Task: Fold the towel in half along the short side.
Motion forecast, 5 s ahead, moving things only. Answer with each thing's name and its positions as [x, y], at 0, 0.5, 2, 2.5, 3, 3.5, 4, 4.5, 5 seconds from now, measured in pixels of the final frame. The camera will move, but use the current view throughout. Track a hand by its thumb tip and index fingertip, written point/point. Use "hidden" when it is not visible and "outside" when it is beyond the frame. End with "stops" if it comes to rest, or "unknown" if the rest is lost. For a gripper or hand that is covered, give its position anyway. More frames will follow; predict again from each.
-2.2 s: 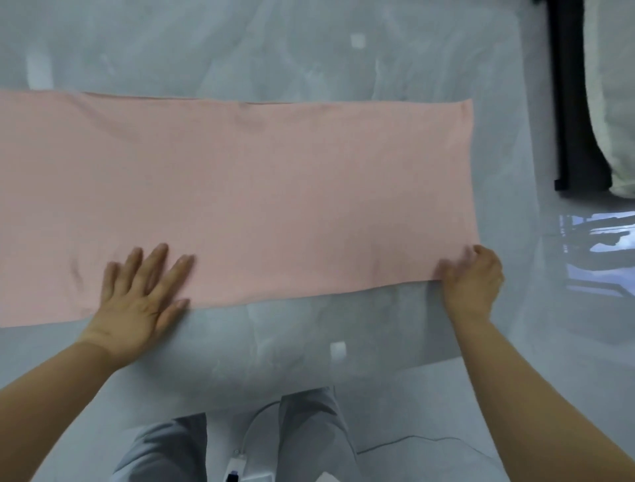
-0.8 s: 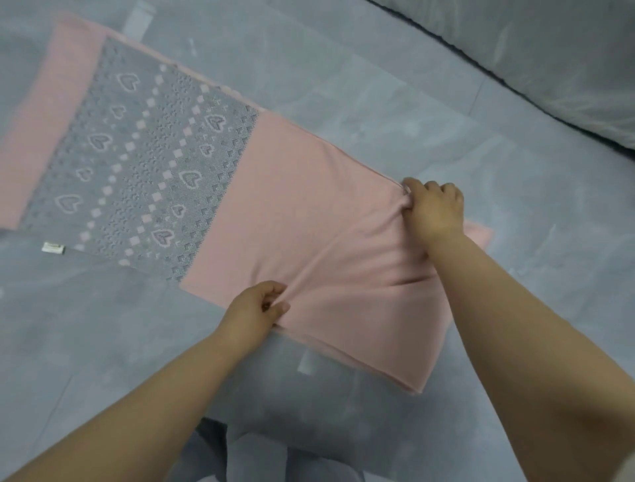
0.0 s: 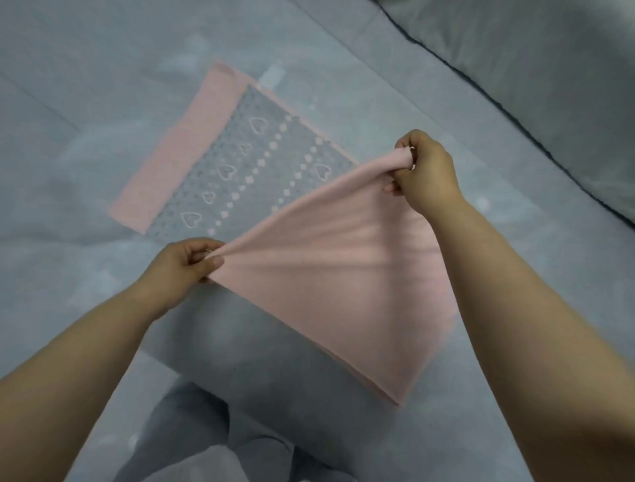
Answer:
pink towel with grey patterned band: [308, 234] [223, 205] [280, 212] [285, 239] [289, 255] [292, 265] [288, 252] [290, 253] [297, 252]
left hand: [220, 259]/[232, 252] [119, 211]/[123, 206] [138, 190]/[137, 204] unknown
right hand: [408, 171]/[397, 157] [236, 90]/[227, 84] [360, 330]/[367, 339] [360, 387]/[377, 377] [381, 345]/[399, 350] [432, 269]/[437, 276] [381, 257]/[413, 244] [378, 224]/[382, 222] [355, 232]/[370, 212]

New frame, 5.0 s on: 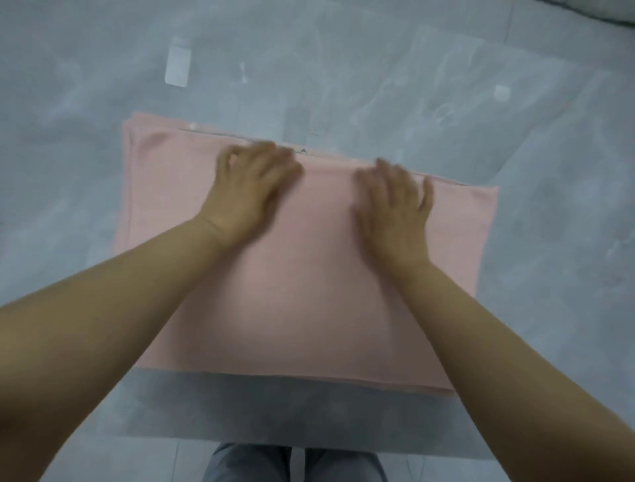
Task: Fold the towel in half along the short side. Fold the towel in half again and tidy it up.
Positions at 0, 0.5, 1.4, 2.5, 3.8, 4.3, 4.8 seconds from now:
pink towel with grey patterned band: [303, 260] [304, 261] [298, 262] [177, 266] [184, 257] [186, 254] [168, 264]
left hand: [282, 181]/[293, 163] [286, 191]/[275, 142] [188, 357]/[153, 295] [57, 282]/[122, 291] [71, 315]/[75, 284] [98, 299]/[90, 308] [80, 330]/[87, 296]
right hand: [358, 204]/[365, 171] [429, 231]/[461, 196] [456, 386]/[457, 383] [66, 393]/[79, 340] [194, 386]/[181, 335] [217, 389]/[194, 332] [166, 258]/[168, 203]

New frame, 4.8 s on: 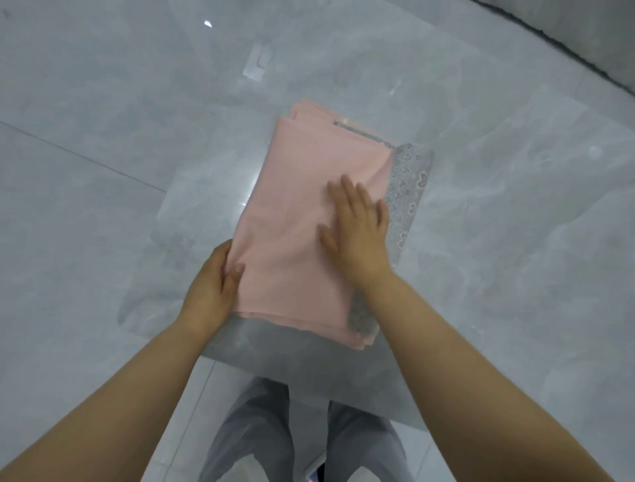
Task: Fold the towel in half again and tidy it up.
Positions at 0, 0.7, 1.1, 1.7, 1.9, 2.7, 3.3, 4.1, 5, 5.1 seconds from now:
pink towel with grey patterned band: [319, 227] [323, 215] [330, 218] [340, 230] [342, 234] [340, 239] [303, 225] [298, 231] [626, 268] outside
left hand: [246, 262]/[238, 238] [259, 229]/[247, 190] [257, 256]/[239, 247] [275, 277]/[254, 260] [274, 273]/[261, 274] [281, 299]/[281, 256] [262, 262]/[269, 275] [260, 307]/[259, 287] [597, 204]/[572, 184] [625, 181]/[593, 158]
right hand: [322, 222]/[333, 178] [398, 154]/[401, 144] [370, 266]/[407, 254] [378, 306]/[390, 304] [392, 317]/[392, 306] [339, 312]/[370, 259] [280, 267]/[284, 236] [319, 205]/[336, 187] outside outside

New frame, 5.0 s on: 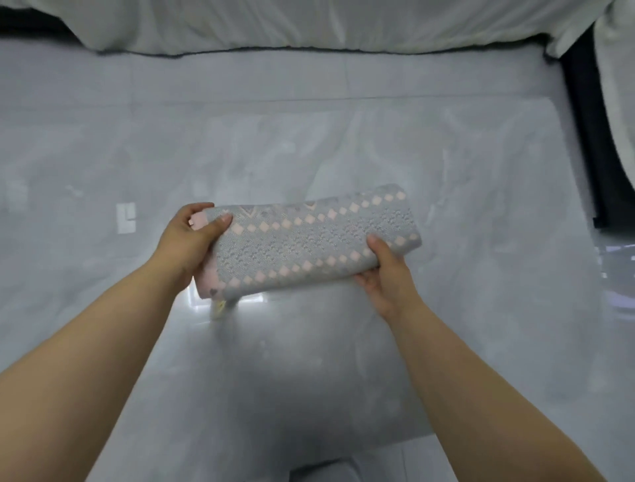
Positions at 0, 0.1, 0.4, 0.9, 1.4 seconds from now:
pink towel with grey patterned band: [308, 241] [314, 213] [321, 144] [316, 155] [317, 154]
left hand: [229, 212]/[216, 202] [242, 182]/[224, 173] [257, 100]/[230, 93] [247, 124]/[236, 108] [299, 173]/[284, 132]
right hand: [365, 237]/[367, 226] [370, 214]/[376, 200] [372, 158]/[378, 153] [394, 150]/[423, 142] [337, 166]/[352, 136]

